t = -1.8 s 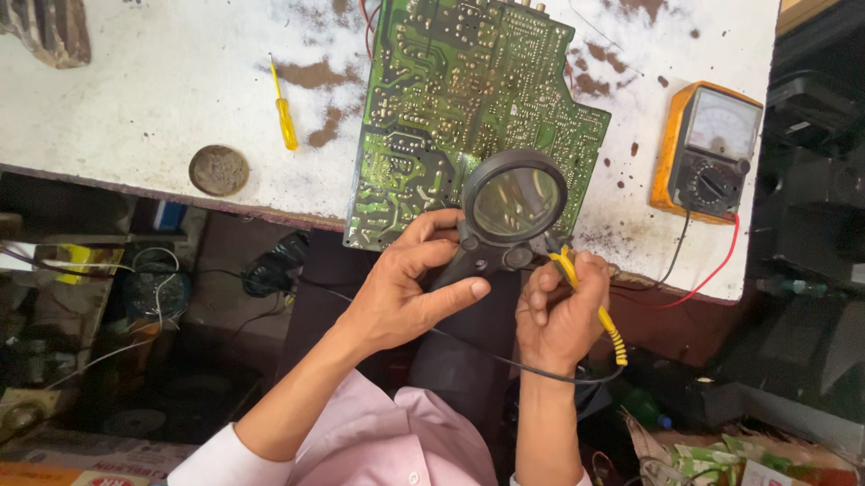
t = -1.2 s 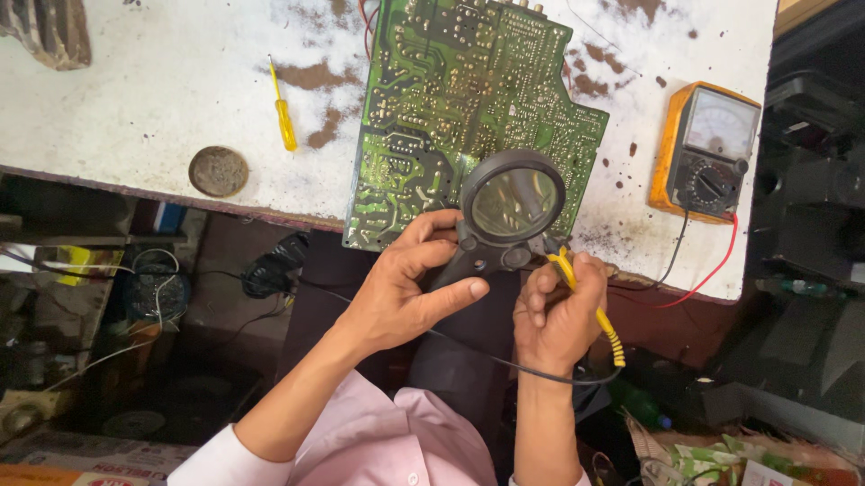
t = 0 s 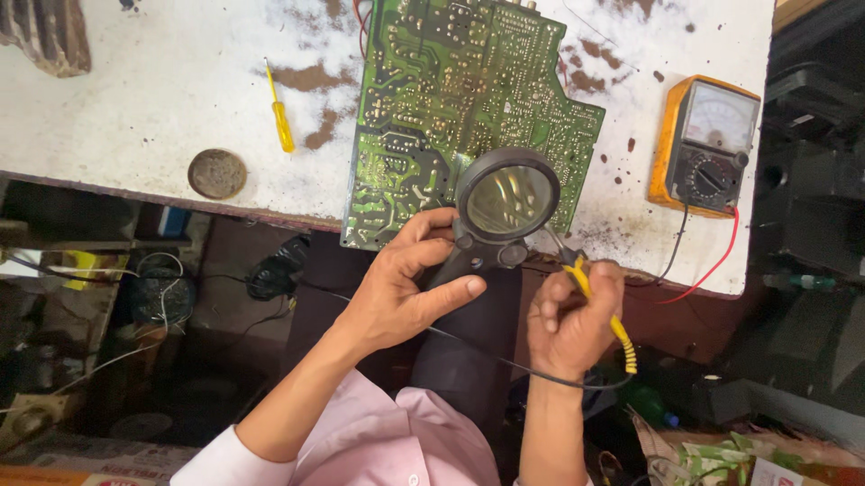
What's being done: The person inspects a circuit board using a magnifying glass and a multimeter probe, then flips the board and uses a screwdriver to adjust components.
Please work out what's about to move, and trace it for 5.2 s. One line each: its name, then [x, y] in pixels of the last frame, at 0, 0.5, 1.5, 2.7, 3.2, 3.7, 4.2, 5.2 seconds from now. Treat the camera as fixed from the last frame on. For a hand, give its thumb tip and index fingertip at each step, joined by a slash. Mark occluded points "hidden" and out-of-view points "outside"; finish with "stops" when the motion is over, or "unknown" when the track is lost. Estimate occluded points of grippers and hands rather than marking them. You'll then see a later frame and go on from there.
yellow soldering iron: [580, 277] [567, 269] [560, 279] [522, 290] [538, 294] [527, 291] [518, 289] [574, 297]
right hand: [605, 271]/[596, 271] [589, 257]/[580, 261] [576, 273]/[574, 280] [511, 283]/[524, 278] [532, 288]/[540, 284] [521, 286]/[529, 279] [508, 284]/[518, 279] [576, 295]/[588, 297]

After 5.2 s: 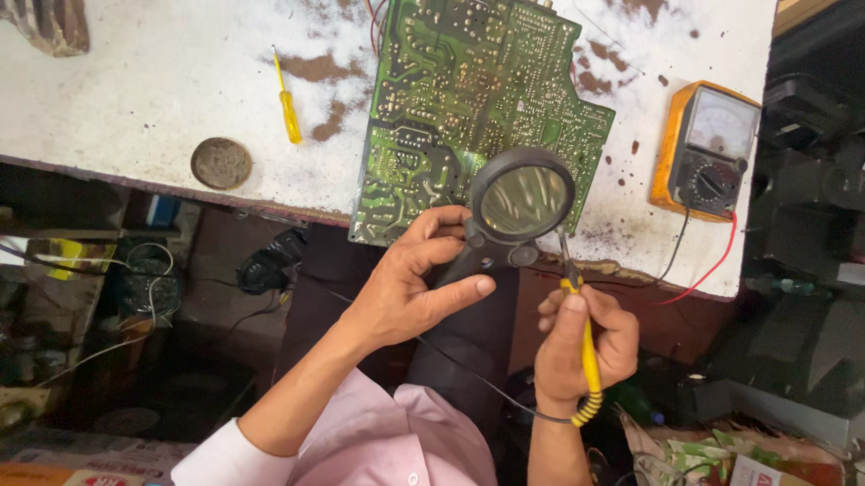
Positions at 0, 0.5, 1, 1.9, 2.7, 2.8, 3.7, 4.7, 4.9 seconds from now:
yellow soldering iron: [574, 297] [577, 274] [570, 265] [569, 265] [618, 310] [607, 311] [561, 282] [537, 284] [538, 283]
right hand: [577, 295]/[588, 297] [599, 261]/[587, 269] [590, 250]/[577, 259] [587, 248]/[572, 256] [636, 305]/[619, 313] [626, 308]/[613, 313] [555, 283]/[567, 276] [519, 277]/[532, 273] [522, 278]/[534, 273]

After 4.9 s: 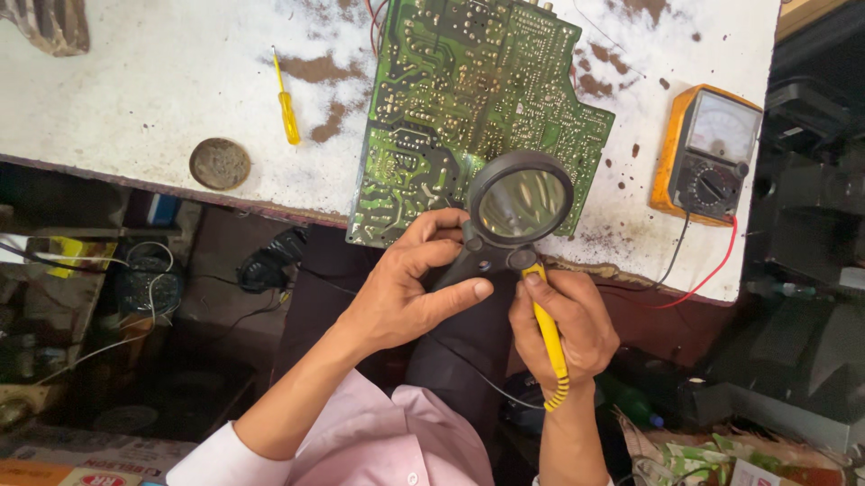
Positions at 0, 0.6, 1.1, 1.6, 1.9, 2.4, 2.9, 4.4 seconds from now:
black magnifying glass: [501, 239] [501, 238] [497, 237] [495, 233] [306, 180] [158, 13] [199, 20] [199, 20]
yellow soldering iron: [537, 286] [617, 319] [592, 288] [589, 276] [614, 301] [617, 310] [427, 276] [1, 74]
left hand: [483, 295]/[479, 269] [480, 296]/[475, 273] [478, 296]/[478, 267] [477, 290]/[472, 268] [325, 238]/[337, 232] [178, 53]/[169, 81] [237, 145]/[238, 166] [392, 95]/[403, 74]
right hand: [520, 280]/[533, 276] [640, 318]/[621, 325] [612, 286]/[605, 291] [613, 277]/[597, 278] [629, 311]/[613, 301] [633, 312]/[613, 302] [397, 286]/[417, 268] [450, 246]/[495, 188]

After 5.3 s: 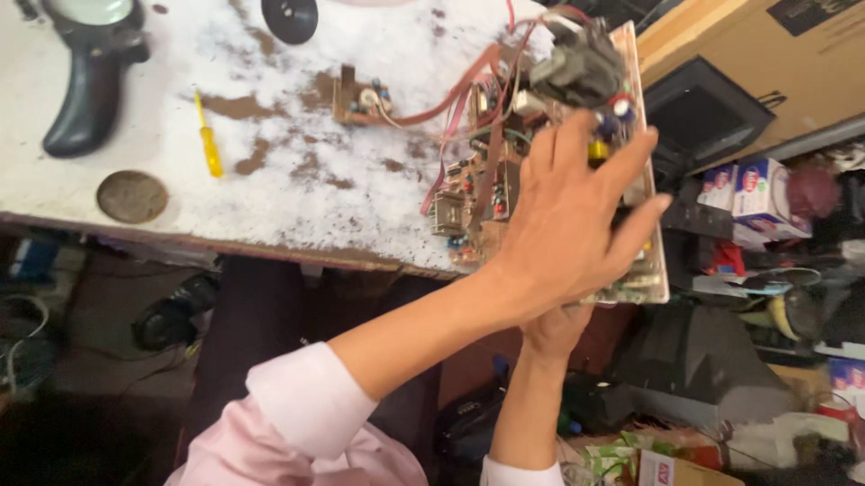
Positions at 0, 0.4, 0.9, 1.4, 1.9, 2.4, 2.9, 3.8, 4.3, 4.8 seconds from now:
large circuit board with wires: [554, 175] [558, 206] [554, 212] [556, 205] [553, 207] [553, 210] [535, 207] [496, 195] [496, 187] [452, 160]
left hand: [658, 205]/[648, 131] [465, 255]/[476, 218] [488, 261]/[510, 215] [519, 250]/[506, 211] [519, 250]/[508, 213] [521, 249]/[504, 210] [427, 242]/[448, 203] [406, 267]/[423, 226] [366, 255]/[397, 225] [373, 282]/[382, 241]
right hand: [545, 277]/[577, 235] [545, 287]/[578, 258] [533, 288]/[566, 263] [526, 285]/[561, 256] [523, 285]/[558, 257] [527, 284]/[560, 253] [534, 281]/[558, 250] [532, 256]/[535, 228] [550, 237]/[537, 213] [516, 161]/[514, 147]

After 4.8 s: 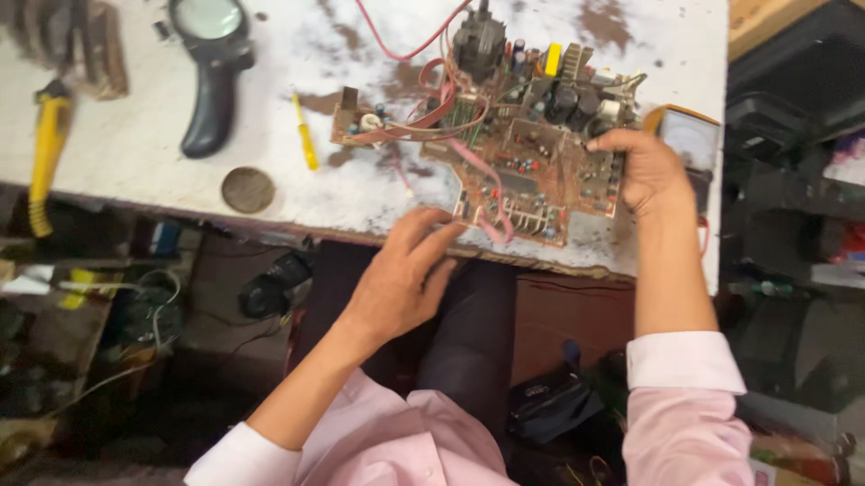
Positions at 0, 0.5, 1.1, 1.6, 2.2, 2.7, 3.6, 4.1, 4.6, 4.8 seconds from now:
large circuit board with wires: [530, 142] [510, 140] stops
long green-handled screwdriver with yellow sleeve: hidden hidden hidden hidden [397, 234] [405, 231] [589, 402] [479, 299] [502, 284] [493, 274]
flat grey metal file: hidden hidden hidden [384, 239] [380, 270] [358, 254] hidden hidden hidden hidden
left hand: [450, 266]/[459, 227] [359, 300]/[368, 274] [370, 155]/[362, 164] [347, 230]/[344, 233] [349, 260]/[342, 257] [351, 260]/[345, 251] [412, 231]/[411, 223] [477, 303]/[489, 301] [486, 187]/[492, 165] [474, 122]/[494, 92]
right hand: [600, 139]/[598, 123] [645, 137]/[653, 138] [530, 363]/[527, 365] [426, 310]/[428, 308] [380, 267]/[391, 264] [396, 259]/[401, 264] [650, 389]/[632, 386] [493, 372]/[490, 312] [493, 375]/[501, 324] [480, 357]/[487, 308]

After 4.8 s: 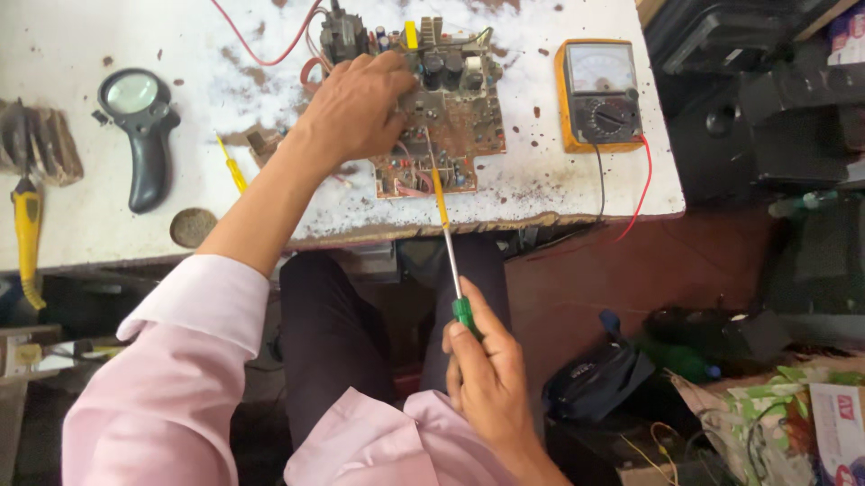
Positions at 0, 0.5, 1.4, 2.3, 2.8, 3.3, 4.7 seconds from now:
long green-handled screwdriver with yellow sleeve: [450, 250] [448, 228] [448, 222] [466, 223] [452, 226] stops
left hand: [401, 117]/[411, 85] [406, 140]/[417, 89] [414, 137]/[419, 100] [415, 129]/[418, 113] [402, 124]/[421, 110] [405, 127]/[421, 116] [406, 120]/[424, 107]
right hand: [457, 332]/[459, 284] [453, 307]/[453, 262] [454, 304]/[459, 259] [483, 294]/[488, 261] [460, 293]/[462, 267] [455, 295]/[456, 272] [454, 297]/[457, 271]

